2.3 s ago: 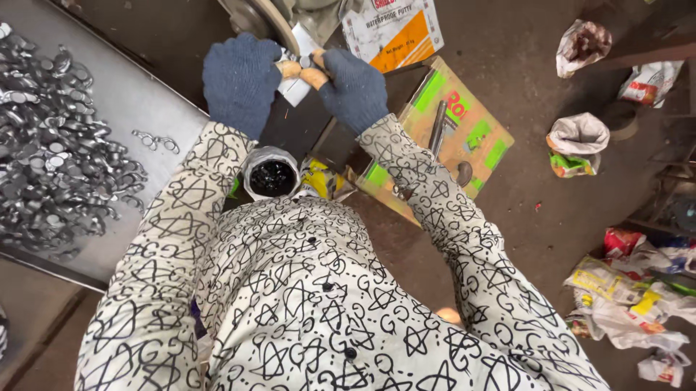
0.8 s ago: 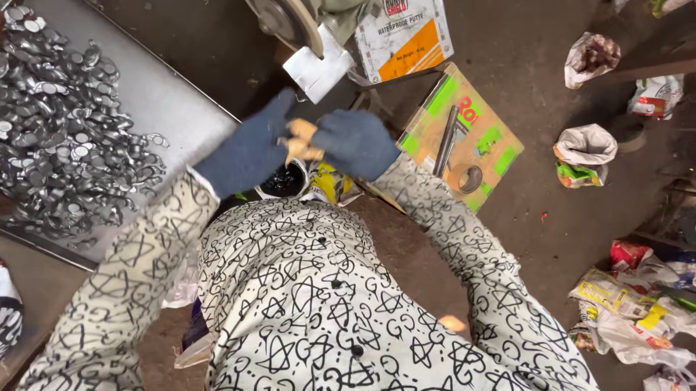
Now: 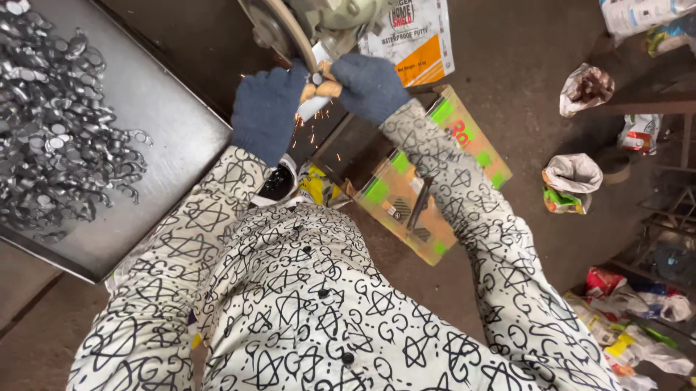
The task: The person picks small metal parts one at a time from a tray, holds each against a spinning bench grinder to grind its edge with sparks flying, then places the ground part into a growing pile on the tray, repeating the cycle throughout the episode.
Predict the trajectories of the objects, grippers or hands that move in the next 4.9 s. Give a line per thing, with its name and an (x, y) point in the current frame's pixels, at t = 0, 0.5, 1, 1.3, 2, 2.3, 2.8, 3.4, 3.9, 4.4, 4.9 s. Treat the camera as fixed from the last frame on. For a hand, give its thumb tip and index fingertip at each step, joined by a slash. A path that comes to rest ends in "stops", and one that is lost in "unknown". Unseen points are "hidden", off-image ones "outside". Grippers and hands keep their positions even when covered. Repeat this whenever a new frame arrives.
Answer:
small metal part: hidden hidden hidden (310, 88) (320, 77) hidden hidden hidden hidden hidden hidden
small metal part: hidden hidden hidden hidden hidden hidden (277, 137) (319, 81) hidden hidden hidden
left hand: (297, 89)/(295, 66) (224, 152)/(220, 133) (277, 141)/(288, 119) (303, 96)/(294, 70) (311, 92)/(307, 79) (248, 136)/(232, 113) (258, 125)/(263, 108) (297, 87)/(293, 73) (257, 107)/(238, 75) (177, 73)/(165, 53) (301, 86)/(290, 72)
right hand: (318, 91)/(325, 73) (305, 155)/(291, 156) (288, 147)/(296, 134) (311, 103)/(321, 81) (332, 85)/(334, 71) (318, 152)/(301, 151) (282, 152)/(289, 138) (320, 96)/(330, 78) (324, 154)/(308, 158) (256, 170)/(267, 147) (317, 97)/(332, 84)

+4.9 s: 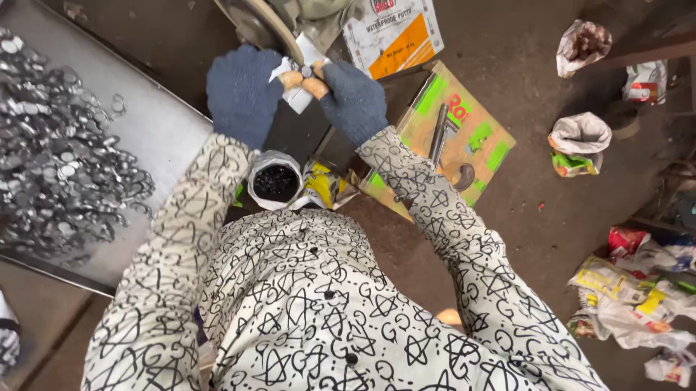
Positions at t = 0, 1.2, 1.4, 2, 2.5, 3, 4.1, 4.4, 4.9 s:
small metal part: hidden (280, 115) (287, 104) (306, 71) hidden hidden hidden hidden hidden
small metal part: hidden hidden hidden hidden hidden (187, 122) (344, 93) hidden hidden
left hand: (288, 77)/(275, 65) (258, 130)/(268, 103) (299, 102)/(305, 72) (286, 78)/(276, 61) (288, 114)/(275, 97) (198, 120)/(182, 99) (309, 103)/(300, 85) (111, 101)/(69, 89) (278, 95)/(279, 77)
right hand: (305, 85)/(318, 70) (305, 136)/(301, 128) (327, 110)/(330, 96) (306, 85)/(314, 66) (338, 110)/(326, 111) (254, 166)/(259, 153) (338, 82)/(337, 71) (302, 164)/(288, 164) (298, 117)/(304, 99)

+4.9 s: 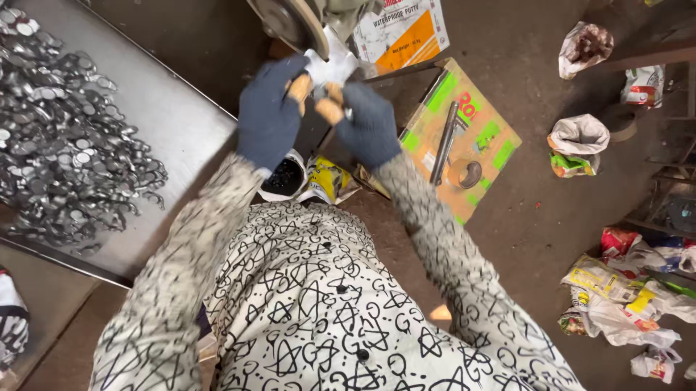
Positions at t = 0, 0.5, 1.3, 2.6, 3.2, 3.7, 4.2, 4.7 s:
small metal part: (319, 92) (331, 63) hidden hidden hidden hidden hidden hidden
small metal part: hidden hidden hidden hidden hidden (322, 92) (325, 62) hidden
left hand: (302, 85)/(303, 67) (313, 72)/(302, 49) (132, 116)/(83, 94) (315, 77)/(315, 55) (193, 145)/(179, 125) (311, 95)/(306, 78) (301, 75)/(299, 59) (247, 123)/(234, 108)
right hand: (320, 108)/(327, 90) (332, 75)/(339, 55) (304, 161)/(308, 160) (338, 66)/(340, 46) (284, 167)/(284, 158) (319, 106)/(327, 90) (328, 72)/(340, 59) (327, 133)/(307, 143)

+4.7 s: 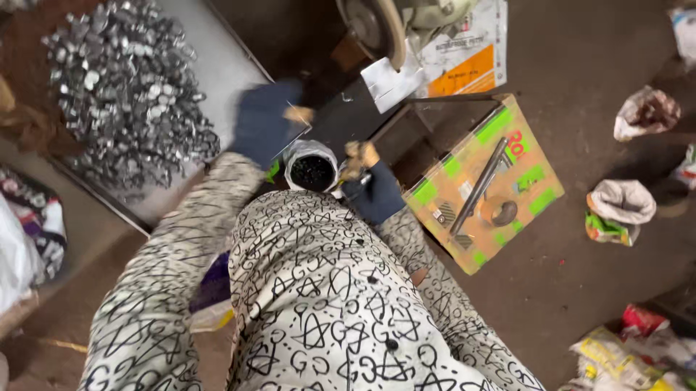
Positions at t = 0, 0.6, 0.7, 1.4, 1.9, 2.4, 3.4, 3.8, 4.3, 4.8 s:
small metal part: hidden (391, 99) (388, 81) (394, 73) hidden hidden hidden hidden hidden hidden
left hand: (302, 117)/(294, 101) (362, 109)/(376, 79) (368, 93)/(375, 61) (383, 88)/(381, 77) (198, 73)/(188, 45) (369, 100)/(366, 83) (288, 115)/(293, 92) (276, 113)/(280, 100) (384, 95)/(394, 76) (376, 76)/(363, 64)
right hand: (375, 144)/(353, 148) (376, 111)/(387, 101) (391, 96)/(403, 89) (400, 78)/(407, 66) (346, 167)/(336, 164) (379, 110)/(392, 93) (369, 159)/(354, 157) (318, 176)/(332, 156) (402, 101)/(421, 77) (391, 91)/(407, 77)

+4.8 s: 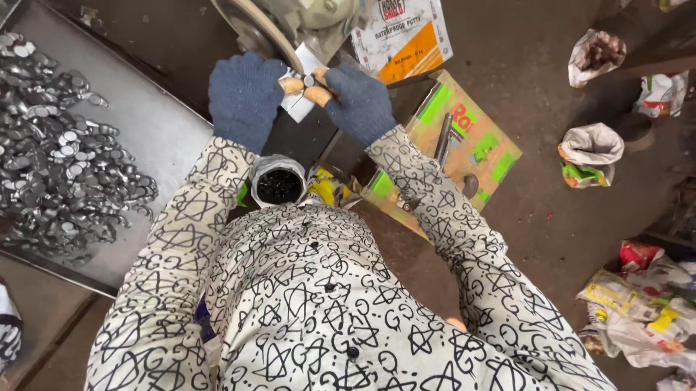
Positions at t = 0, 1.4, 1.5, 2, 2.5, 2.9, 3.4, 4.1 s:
small metal part: hidden hidden hidden hidden (300, 146) (315, 80) (334, 69) hidden
left hand: (292, 82)/(276, 72) (106, 185)/(86, 163) (117, 176)/(92, 151) (195, 134)/(193, 126) (287, 146)/(285, 130) (296, 84)/(281, 73) (316, 117)/(302, 106) (238, 143)/(236, 128)
right hand: (305, 94)/(318, 76) (328, 172)/(319, 168) (324, 176)/(317, 166) (298, 172)/(291, 157) (298, 159)/(303, 141) (312, 93)/(326, 78) (339, 82)/(337, 80) (260, 168)/(265, 143)

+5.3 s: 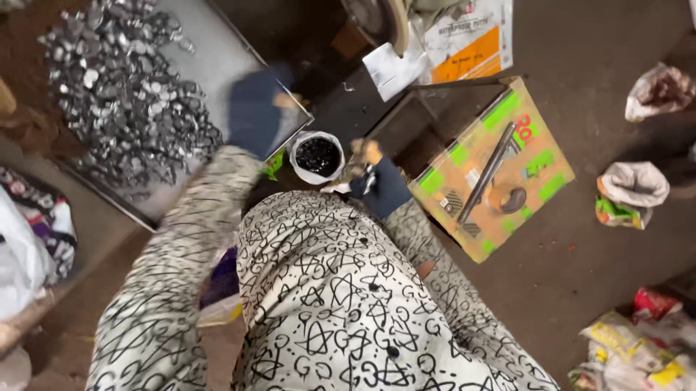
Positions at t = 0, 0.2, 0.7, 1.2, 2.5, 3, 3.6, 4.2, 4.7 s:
small metal part: hidden hidden (292, 111) (302, 129) (395, 69) (398, 65) (394, 63) hidden hidden
left hand: (299, 102)/(290, 77) (211, 105)/(198, 73) (263, 111)/(260, 82) (298, 124)/(294, 114) (381, 79)/(381, 60) (375, 81)/(376, 60) (374, 74)/(377, 53) (194, 51)/(191, 20) (358, 113)/(373, 88)
right hand: (374, 144)/(361, 143) (339, 162)/(327, 162) (338, 143)/(334, 138) (320, 170)/(328, 149) (393, 87)/(408, 65) (397, 80)/(411, 59) (400, 72)/(405, 54) (369, 144)/(349, 141) (369, 120)/(378, 105)

